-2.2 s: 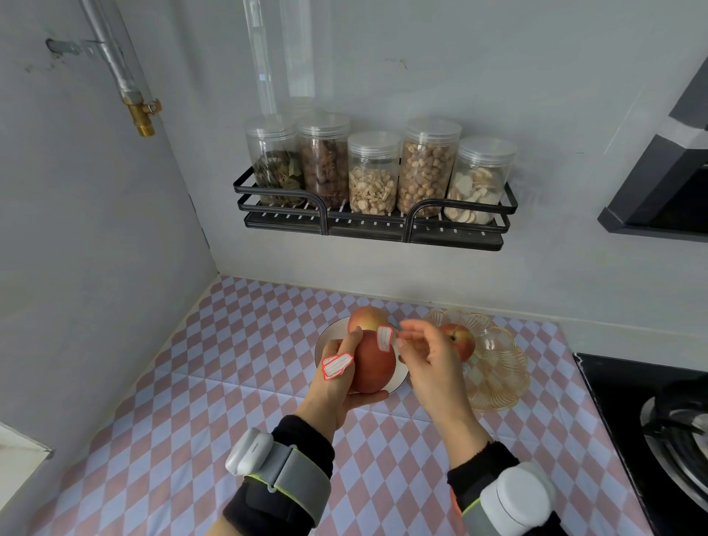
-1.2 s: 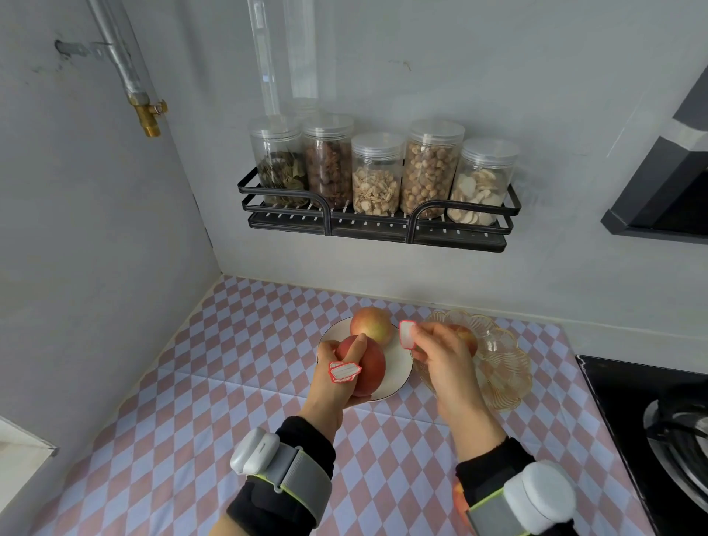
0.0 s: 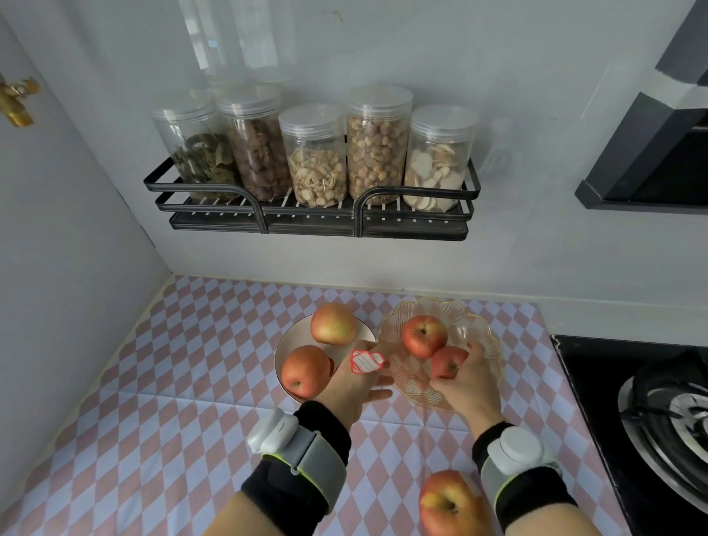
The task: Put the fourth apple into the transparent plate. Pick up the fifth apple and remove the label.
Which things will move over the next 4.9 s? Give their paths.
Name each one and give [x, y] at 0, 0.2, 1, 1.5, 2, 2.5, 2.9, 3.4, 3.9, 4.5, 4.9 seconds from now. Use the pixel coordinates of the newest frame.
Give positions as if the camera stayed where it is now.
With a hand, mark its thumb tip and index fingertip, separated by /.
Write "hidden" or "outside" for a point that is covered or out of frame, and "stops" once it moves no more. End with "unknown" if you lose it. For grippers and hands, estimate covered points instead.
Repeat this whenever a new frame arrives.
red apple: [448, 364] [447, 364] [456, 378] stops
large yellow-red apple: [452, 506] [452, 506] [451, 509] [366, 435] [319, 399] [328, 383] [323, 378] [325, 377] [329, 374] [324, 379] [332, 376]
bunch of red-bordered white labels: [367, 361] [369, 360] [366, 408] [313, 435] [256, 412] [276, 384] [274, 378] [274, 382] [259, 392] [260, 400] [273, 397]
red-bordered white label: hidden hidden hidden [389, 412] [328, 369] [343, 354] [339, 350] [344, 348] [344, 356] [346, 366] [352, 374]
left hand: [400, 343]/[393, 352] [398, 344]/[392, 352] [399, 397]/[392, 401] [366, 398]/[375, 405] [309, 368]/[321, 380] [317, 343]/[327, 370] [312, 337]/[324, 372] [312, 333]/[326, 366] [316, 350]/[331, 339] [326, 363]/[332, 338] [328, 364]/[334, 335]
right hand: [428, 381]/[468, 341] [431, 384]/[468, 343] [410, 494]/[454, 453] [333, 452]/[362, 390] [337, 384]/[329, 372] [348, 361]/[340, 360] [340, 358]/[336, 360] [345, 355]/[337, 356] [352, 356]/[332, 338] [354, 373]/[351, 364] [357, 374]/[359, 365]

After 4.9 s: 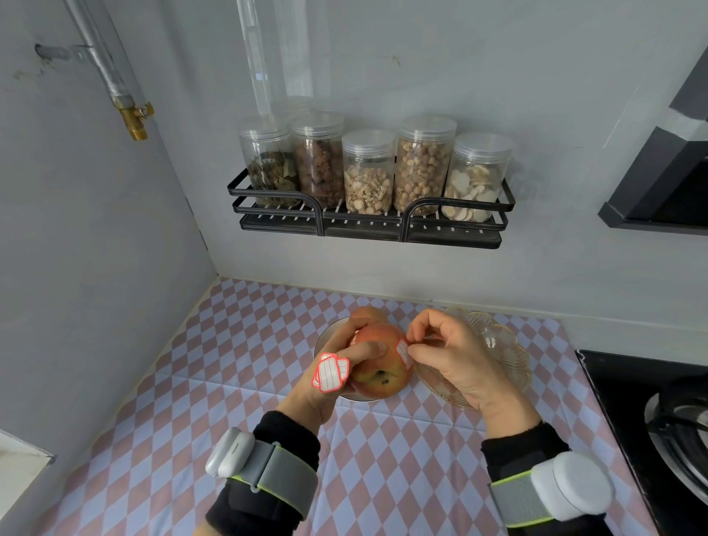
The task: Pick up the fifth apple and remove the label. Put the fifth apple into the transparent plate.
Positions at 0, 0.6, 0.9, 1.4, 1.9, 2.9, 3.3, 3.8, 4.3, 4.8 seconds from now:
large yellow-red apple: [379, 360] [380, 363] [380, 363] [379, 363] [385, 364] [387, 355] [461, 354] [436, 360] [446, 360] [456, 364]
bunch of red-bordered white labels: [331, 372] [329, 372] [326, 371] [322, 367] [330, 371] [368, 372] [400, 351] [372, 357] [373, 361] [367, 373]
red-bordered white label: [404, 353] [403, 353] [403, 353] [405, 348] [405, 335] hidden hidden hidden hidden hidden
left hand: [381, 345]/[383, 324] [382, 344]/[384, 331] [379, 341]/[380, 330] [377, 337]/[377, 333] [390, 333]/[391, 342] [377, 354]/[394, 370] [438, 320]/[451, 346] [398, 338]/[395, 344] [399, 340]/[399, 346] [388, 364]/[389, 369]
right hand: [407, 354]/[411, 344] [399, 337]/[398, 347] [403, 337]/[402, 347] [413, 332]/[403, 337] [409, 334]/[401, 334] [361, 375]/[383, 314] [436, 367]/[464, 324] [420, 378]/[446, 332] [434, 372]/[446, 339] [405, 372]/[395, 341]

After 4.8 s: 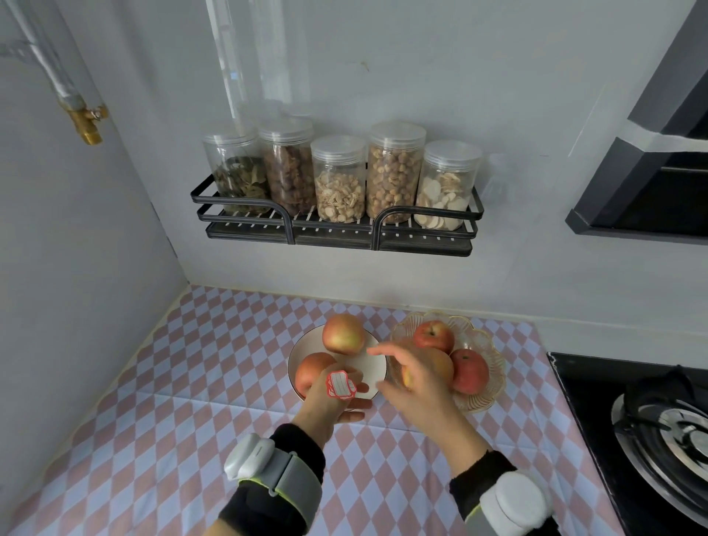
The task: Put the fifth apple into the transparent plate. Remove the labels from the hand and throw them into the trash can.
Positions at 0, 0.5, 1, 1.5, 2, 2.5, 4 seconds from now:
bunch of red-bordered white labels: [340, 385] [325, 395] [339, 387] [364, 363] [348, 384] [327, 436] outside
left hand: [361, 374]/[363, 379] [353, 397]/[363, 399] [359, 382]/[370, 386] [363, 397]/[370, 393] [349, 392]/[355, 385] [318, 442]/[324, 431] outside
right hand: [377, 384]/[367, 352] [329, 403]/[326, 399] [342, 386]/[340, 389] [370, 358]/[361, 360] [354, 383]/[348, 375] [329, 430]/[315, 430] outside

